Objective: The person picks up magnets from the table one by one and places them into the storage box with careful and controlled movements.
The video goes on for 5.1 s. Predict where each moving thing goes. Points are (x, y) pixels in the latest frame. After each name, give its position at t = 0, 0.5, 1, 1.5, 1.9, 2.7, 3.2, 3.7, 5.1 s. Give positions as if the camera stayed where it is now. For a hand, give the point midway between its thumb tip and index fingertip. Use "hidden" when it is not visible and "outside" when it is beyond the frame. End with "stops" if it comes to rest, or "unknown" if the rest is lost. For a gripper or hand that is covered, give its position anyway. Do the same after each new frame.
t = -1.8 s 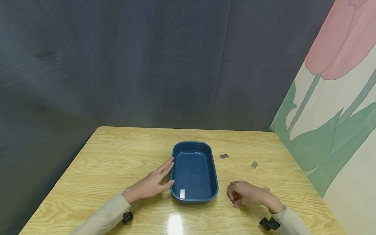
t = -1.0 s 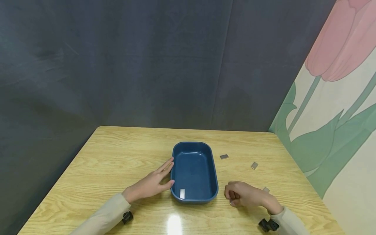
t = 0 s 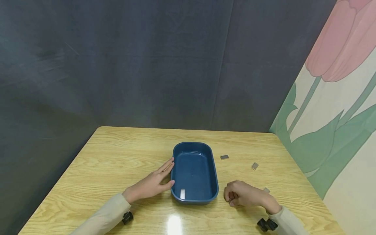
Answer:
small flat silver rectangular magnet: (229, 200) (228, 200) hidden hidden hidden hidden hidden hidden (222, 177)
right hand: (233, 203) (232, 202) (231, 200) (228, 198) (228, 198) (227, 195) (225, 192) (224, 190) (225, 177)

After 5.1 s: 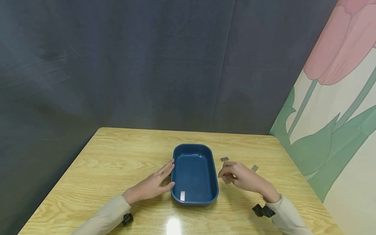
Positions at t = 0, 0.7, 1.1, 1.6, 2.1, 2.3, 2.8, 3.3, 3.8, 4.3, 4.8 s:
small flat silver rectangular magnet: (222, 178) (216, 176) (211, 178) (206, 184) (205, 188) (204, 189) (204, 190) (205, 193) (206, 194) stops
right hand: (225, 178) (218, 173) (213, 177) (209, 182) (209, 185) (208, 185) (209, 186) stops

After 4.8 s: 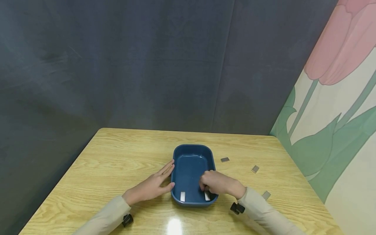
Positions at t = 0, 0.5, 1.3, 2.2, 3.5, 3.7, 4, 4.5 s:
right hand: (208, 189) (210, 188) (209, 188) (210, 179) (212, 173) stops

